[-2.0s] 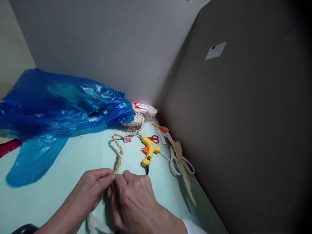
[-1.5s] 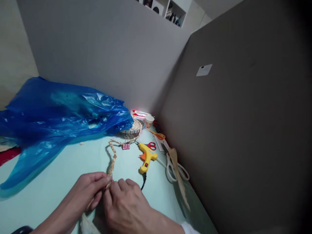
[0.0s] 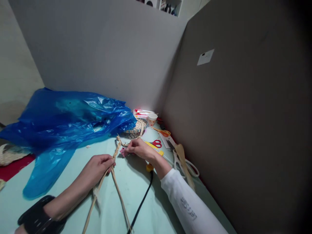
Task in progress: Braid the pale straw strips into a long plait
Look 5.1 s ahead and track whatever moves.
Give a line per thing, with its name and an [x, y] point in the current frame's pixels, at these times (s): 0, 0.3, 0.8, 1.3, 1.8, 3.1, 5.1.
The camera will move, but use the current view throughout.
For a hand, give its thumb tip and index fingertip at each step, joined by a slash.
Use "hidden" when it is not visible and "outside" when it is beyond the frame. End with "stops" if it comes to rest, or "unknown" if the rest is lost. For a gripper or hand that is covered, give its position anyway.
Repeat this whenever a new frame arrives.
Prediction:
braided straw plait: [116, 151] [119, 147] [118, 148] [118, 147] [117, 147] [119, 147] [118, 158]
left hand: [119, 159]/[114, 168] [121, 155]/[117, 161] [120, 155]/[116, 162] [120, 155]/[116, 162] [118, 154]/[115, 161] [119, 156]/[117, 160] [121, 164]/[120, 160]
right hand: [122, 149]/[128, 152] [123, 150]/[124, 150] [124, 149]/[128, 151] [122, 148]/[125, 147] [124, 145]/[125, 145] [124, 150]/[124, 149] [118, 166]/[119, 173]

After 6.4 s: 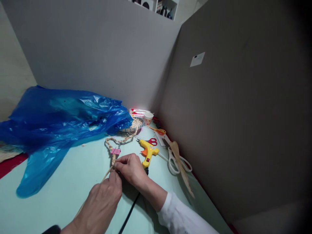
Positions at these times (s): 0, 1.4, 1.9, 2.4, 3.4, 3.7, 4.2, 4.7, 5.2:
right hand: [117, 166]/[113, 172] [104, 191]/[105, 188] [113, 162]/[112, 164] [113, 166]/[111, 177] [115, 167]/[111, 176] [115, 165]/[111, 174] [121, 173]/[119, 173] [104, 184]/[105, 185] [114, 167]/[114, 179]

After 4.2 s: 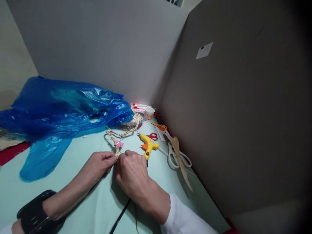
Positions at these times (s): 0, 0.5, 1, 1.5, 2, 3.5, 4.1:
left hand: [120, 160]/[114, 166] [116, 162]/[111, 163] [117, 158]/[115, 157] [110, 161]/[106, 171] unknown
right hand: [121, 165]/[119, 165] [103, 174]/[105, 175] [114, 158]/[114, 170] [117, 161]/[121, 171] [113, 161]/[110, 168] [116, 186]/[111, 179] [117, 159]/[115, 162]

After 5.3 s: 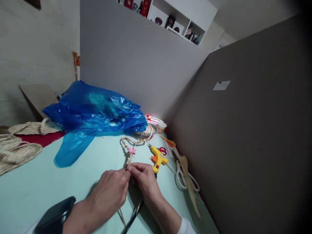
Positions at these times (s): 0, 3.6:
left hand: [127, 179]/[131, 184] [121, 170]/[118, 165]

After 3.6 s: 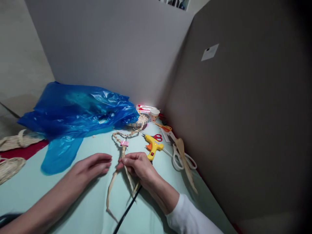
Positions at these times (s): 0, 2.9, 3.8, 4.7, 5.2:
wide pale straw strip: [185, 162] [128, 169] [128, 176] [124, 181] [123, 183]
left hand: [110, 167]/[108, 162] [124, 162]/[119, 170] [129, 158]/[118, 168] [128, 165]/[122, 168] unknown
right hand: [122, 161]/[118, 166] [126, 161]/[128, 161] [126, 165]/[126, 156] [119, 165]/[129, 157] unknown

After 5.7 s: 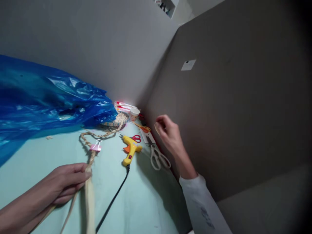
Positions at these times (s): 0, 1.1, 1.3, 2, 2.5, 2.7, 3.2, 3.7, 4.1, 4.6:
wide pale straw strip: [90, 203] [107, 188] [104, 194] [96, 179] [97, 180] [96, 178] hidden hidden hidden hidden
narrow pale straw strip: [158, 129] [157, 149] stops
left hand: [96, 174]/[85, 181] [98, 171]/[93, 176] [95, 171]/[93, 170] [98, 170]/[92, 178] [100, 174]/[89, 179] [100, 172]/[88, 179] [97, 176]/[89, 184] [90, 175]/[89, 183] [87, 176]/[82, 186] [88, 187]/[91, 186]
right hand: [163, 127]/[158, 125] [92, 173]/[100, 175] [93, 179]/[97, 178] [97, 178]/[92, 181] [102, 180]/[96, 175] [94, 177]/[95, 178] [95, 188]/[90, 191] [93, 177]/[94, 188] [92, 177]/[88, 188] [95, 180]/[93, 189]

